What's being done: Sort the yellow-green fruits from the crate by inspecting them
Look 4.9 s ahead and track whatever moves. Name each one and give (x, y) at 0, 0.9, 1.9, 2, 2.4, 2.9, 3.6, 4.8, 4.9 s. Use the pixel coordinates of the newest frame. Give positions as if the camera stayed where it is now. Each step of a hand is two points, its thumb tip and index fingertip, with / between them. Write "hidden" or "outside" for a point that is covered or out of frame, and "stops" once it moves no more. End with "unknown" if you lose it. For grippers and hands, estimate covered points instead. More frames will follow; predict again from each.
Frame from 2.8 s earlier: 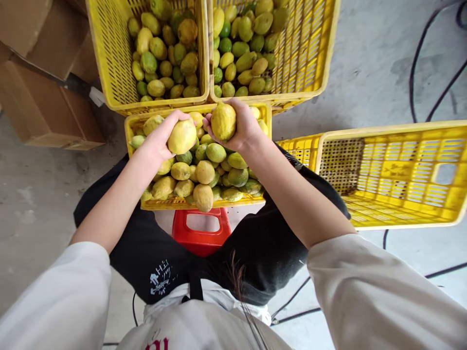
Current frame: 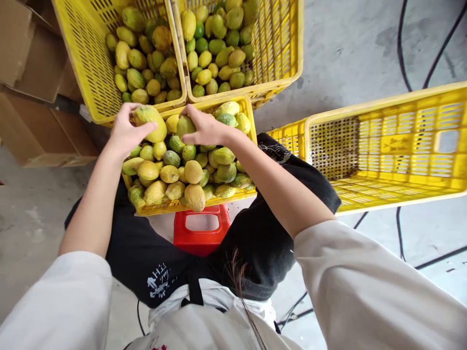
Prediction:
large ridged yellow lemon: (150, 122) (156, 128) (154, 126) (155, 126) (157, 130) (157, 128) stops
green lemon: (186, 127) (192, 117) (196, 112) (197, 112) (197, 113) (200, 108) (198, 103) (197, 113) (197, 112)
left hand: (147, 114)/(143, 104) (136, 103)/(157, 98) (141, 96)/(157, 98) (142, 97)/(158, 97) (145, 104)/(157, 101) unknown
right hand: (182, 141)/(178, 121) (183, 79)/(180, 96) (187, 75)/(184, 96) (191, 72)/(184, 96) (191, 77)/(186, 91) (198, 95)/(189, 93) (188, 73)/(188, 79) (191, 80)/(191, 90) (185, 75)/(192, 88)

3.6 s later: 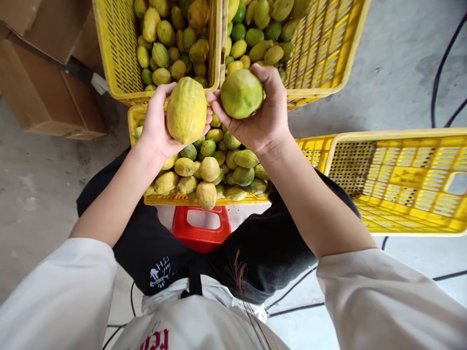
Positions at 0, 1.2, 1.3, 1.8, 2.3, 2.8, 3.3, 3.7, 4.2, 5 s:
large ridged yellow lemon: (187, 110) (187, 112) (186, 113) (190, 112) (191, 110) (188, 117) (179, 133) (181, 132) (196, 119) (178, 137)
green lemon: (242, 93) (235, 105) (236, 104) (233, 109) (234, 111) (232, 112) (229, 116) (228, 119) (230, 117) (229, 121)
left hand: (171, 76)/(193, 79) (169, 71)/(194, 75) (173, 73)/(194, 70) (182, 69)/(201, 81) (182, 71)/(194, 78) (191, 82)/(191, 94) (179, 100)/(180, 114) (182, 104)/(180, 113) (190, 86)/(200, 96) (169, 116)/(178, 120)
right hand: (243, 55)/(238, 63) (240, 65)/(237, 76) (237, 56)/(239, 74) (225, 58)/(233, 89) (226, 66)/(239, 88) (229, 77)/(238, 95) (217, 79)/(229, 97) (220, 90)/(227, 104) (222, 81)/(229, 98) (219, 83)/(230, 99)

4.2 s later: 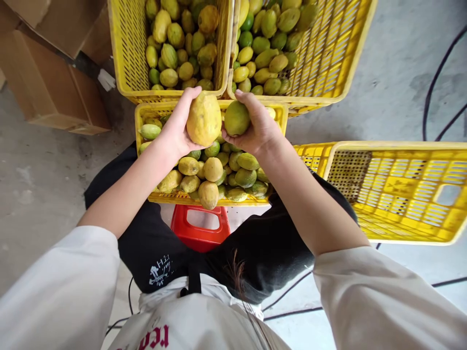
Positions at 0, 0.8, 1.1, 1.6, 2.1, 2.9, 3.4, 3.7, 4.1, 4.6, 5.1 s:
large ridged yellow lemon: (204, 119) (184, 136) (190, 130) (200, 120) (201, 120) (200, 120) (196, 118) (199, 120) (206, 124) (200, 121) (199, 116)
left hand: (201, 86)/(208, 97) (177, 115)/(185, 120) (194, 98)/(192, 112) (192, 90)/(199, 97) (199, 87)/(204, 97) (191, 90)/(204, 93) (188, 86)/(201, 96) (192, 94)/(202, 97) (208, 92)/(222, 98) (197, 91)/(207, 98) (199, 83)/(212, 92)
right hand: (231, 84)/(237, 100) (229, 85)/(238, 102) (229, 95)/(241, 103) (236, 87)/(244, 104) (232, 72)/(241, 98) (235, 72)/(238, 96) (232, 82)/(238, 101) (231, 92)/(238, 101) (230, 79)/(238, 96) (239, 93)/(243, 99) (238, 78)/(236, 98)

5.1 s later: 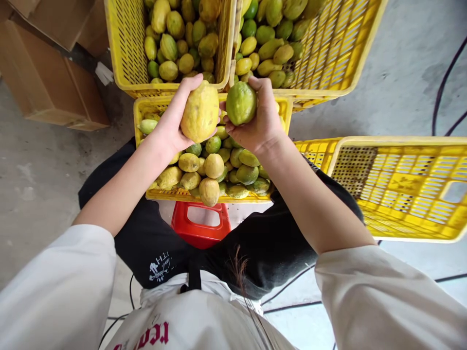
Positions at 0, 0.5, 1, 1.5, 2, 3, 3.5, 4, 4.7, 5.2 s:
large ridged yellow lemon: (200, 111) (200, 114) (198, 112) (200, 112) (196, 114) (200, 116) (200, 121) stops
green lemon: (241, 103) (242, 106) (236, 112) (246, 106) (239, 113) (240, 111) (240, 114) (239, 110) stops
left hand: (200, 75)/(213, 85) (191, 88)/(205, 90) (199, 79)/(205, 80) (200, 70)/(207, 82) (189, 80)/(201, 86) (193, 84)/(210, 91) (191, 95)/(212, 101) unknown
right hand: (240, 69)/(238, 90) (245, 83)/(242, 88) (236, 84)/(237, 93) (243, 75)/(247, 83) (232, 86)/(240, 93) (242, 88)/(241, 93) (238, 80)/(240, 97) (238, 88)/(235, 92) (233, 81)/(239, 91) (239, 85)/(240, 93)

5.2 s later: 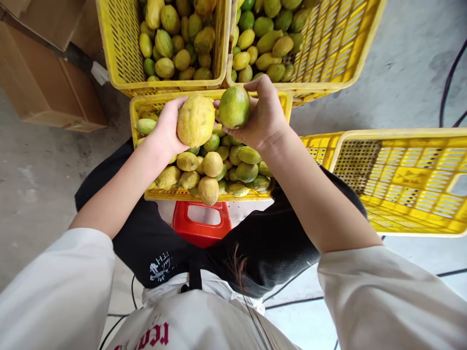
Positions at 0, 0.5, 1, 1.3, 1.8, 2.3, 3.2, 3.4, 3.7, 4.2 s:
left hand: (190, 97)/(203, 94) (197, 87)/(204, 88) (191, 95)/(205, 97) (199, 86)/(209, 91) (193, 95)/(208, 90) (194, 85)/(210, 80) (194, 86)/(206, 86) (191, 93)/(206, 86) (202, 85)/(214, 89) (190, 87)/(206, 82)
right hand: (236, 80)/(236, 88) (229, 76)/(239, 89) (238, 84)/(240, 89) (229, 77)/(242, 89) (231, 82)/(233, 90) (235, 74)/(234, 87) (239, 80)/(237, 86) (230, 76)/(232, 88) (227, 60)/(230, 83) (240, 76)/(237, 84)

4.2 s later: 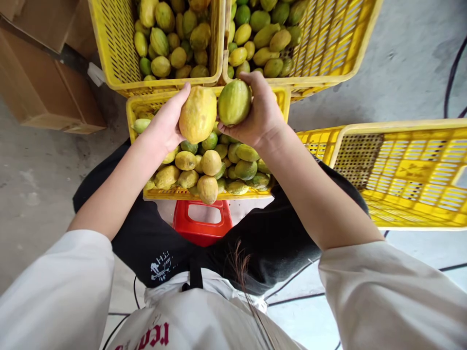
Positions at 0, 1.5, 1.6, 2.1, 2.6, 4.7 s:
large ridged yellow lemon: (198, 114) (192, 114) (191, 118) (192, 136) (160, 43) hidden
green lemon: (235, 102) (237, 105) (231, 113) (282, 18) hidden hidden
pale yellow lemon: hidden hidden (202, 105) (202, 105) (202, 105) (173, 102)
left hand: (185, 85)/(202, 80) (191, 80)/(194, 89) (187, 88)/(190, 95) (183, 115)/(192, 123) (128, 57)/(153, 50) (176, 91)/(170, 86)
right hand: (235, 73)/(232, 81) (239, 76)/(233, 88) (233, 84)/(228, 96) (302, 34)/(276, 32) (288, 41)/(271, 55) unknown

